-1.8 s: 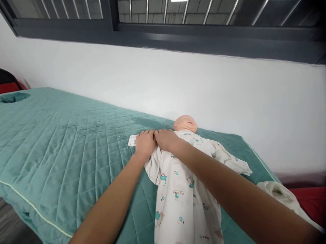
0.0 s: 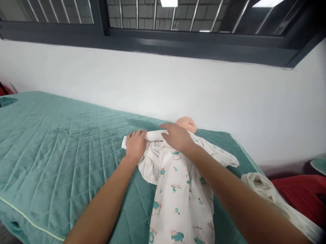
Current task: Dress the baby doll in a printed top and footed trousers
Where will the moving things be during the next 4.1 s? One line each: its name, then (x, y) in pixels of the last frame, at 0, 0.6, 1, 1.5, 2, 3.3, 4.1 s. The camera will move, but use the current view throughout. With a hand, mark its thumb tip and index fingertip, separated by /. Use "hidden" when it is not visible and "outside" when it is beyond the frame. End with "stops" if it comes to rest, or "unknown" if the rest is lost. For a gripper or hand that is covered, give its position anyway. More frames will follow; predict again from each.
baby doll: (178, 145) (180, 145) (185, 144) (178, 143) (174, 140) (166, 136) (166, 134)
white top with teal print: (149, 163) (149, 163) (209, 172) (208, 173) (204, 167) (198, 166) (197, 164)
left hand: (145, 138)/(148, 132) (144, 139)/(146, 134) (167, 137)/(172, 130) (208, 153)/(207, 146) (199, 145)/(199, 142) (197, 144)/(198, 138) (204, 140)/(203, 136)
right hand: (166, 132)/(162, 127) (212, 148)/(206, 141) (212, 147)/(209, 143) (212, 149)/(209, 146) (217, 146)/(212, 146) (220, 146)/(215, 146) (220, 145)/(214, 143)

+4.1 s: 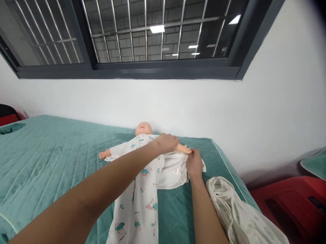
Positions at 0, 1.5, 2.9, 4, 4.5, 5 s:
baby doll: (140, 144) (152, 150) stops
white trousers with teal print: (139, 190) (138, 178) (132, 183) (131, 202) (129, 208) (131, 207)
left hand: (174, 147)/(175, 143) (141, 140)/(139, 136) (148, 147)/(147, 149) (133, 168)/(131, 165) (132, 168)/(131, 165) (128, 171)/(131, 165)
right hand: (190, 151)/(188, 149) (164, 149)/(164, 151) (148, 156)/(154, 152) (154, 158)/(159, 168) (150, 173)/(160, 186) (155, 180)/(159, 178)

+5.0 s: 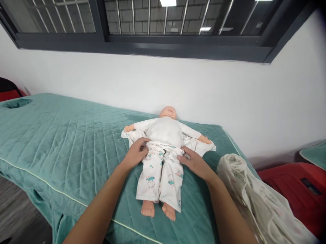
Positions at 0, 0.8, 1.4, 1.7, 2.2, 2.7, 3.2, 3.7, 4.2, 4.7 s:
white trousers with teal print: (162, 173) (164, 165) (163, 167) (164, 171) (165, 178) (159, 204) hidden hidden hidden (108, 168)
left hand: (149, 147)/(151, 143) (150, 145)/(153, 141) (147, 160)/(152, 147) (149, 169)/(152, 169) (156, 202)/(158, 174) (141, 215)/(150, 196) unknown
right hand: (177, 155)/(178, 155) (176, 149)/(182, 154) (179, 168)/(178, 169) (181, 175)/(178, 170) (176, 189)/(173, 187) (173, 233)/(175, 222) unknown

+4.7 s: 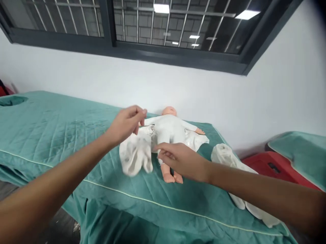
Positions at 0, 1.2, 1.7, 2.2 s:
baby doll: (170, 131) (127, 118) (105, 112) (104, 115)
white trousers with teal print: (137, 153) (131, 144) (131, 144) (133, 159)
white top with teal print: (193, 140) (193, 140) (193, 140) (170, 142)
left hand: (148, 110)/(145, 121) (117, 114)/(123, 122) (96, 112)/(98, 119) (140, 149)/(138, 145)
right hand: (162, 150)/(156, 146) (130, 103)/(137, 103) (125, 103)/(131, 108) (163, 125)/(166, 126)

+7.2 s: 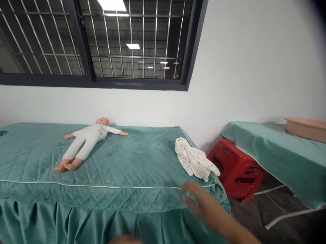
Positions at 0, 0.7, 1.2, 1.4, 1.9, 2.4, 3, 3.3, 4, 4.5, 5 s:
cream printed top: (195, 161) (159, 164) (144, 169) (142, 175) (141, 166) (142, 168) (143, 168) (143, 166) (130, 135) (138, 144) (147, 159)
cream footed trousers: hidden hidden (146, 156) (149, 151) (179, 148) (193, 153) (190, 154) (187, 153) (195, 155) stops
left hand: (149, 230)/(148, 229) (149, 150)/(149, 147) (137, 148)/(140, 148) (139, 144)/(147, 147) (128, 148)/(134, 148) (127, 154)/(132, 153) (127, 154)/(132, 153) (133, 147)/(134, 148) (120, 118)/(123, 116) (111, 126)/(115, 123) (123, 138)/(120, 139)

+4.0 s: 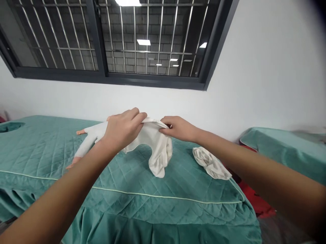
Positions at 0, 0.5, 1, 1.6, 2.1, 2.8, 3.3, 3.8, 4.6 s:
cream printed top: (152, 141) (159, 151) (164, 167) (156, 166) (157, 157) (156, 155) (154, 154) (151, 157) (153, 155)
left hand: (140, 120)/(143, 118) (129, 128)/(132, 124) (139, 141)/(134, 141) (149, 150)/(147, 145) (149, 143)/(146, 137) (149, 141)/(146, 139) (149, 157)/(148, 153) (124, 158)/(125, 154) (136, 162)/(138, 154)
right hand: (163, 128)/(160, 129) (193, 128)/(185, 128) (192, 141)/(188, 141) (160, 152)/(163, 147) (162, 143)/(164, 137) (159, 143)/(163, 139) (158, 157)/(159, 149) (146, 138)/(147, 134) (150, 138)/(149, 134)

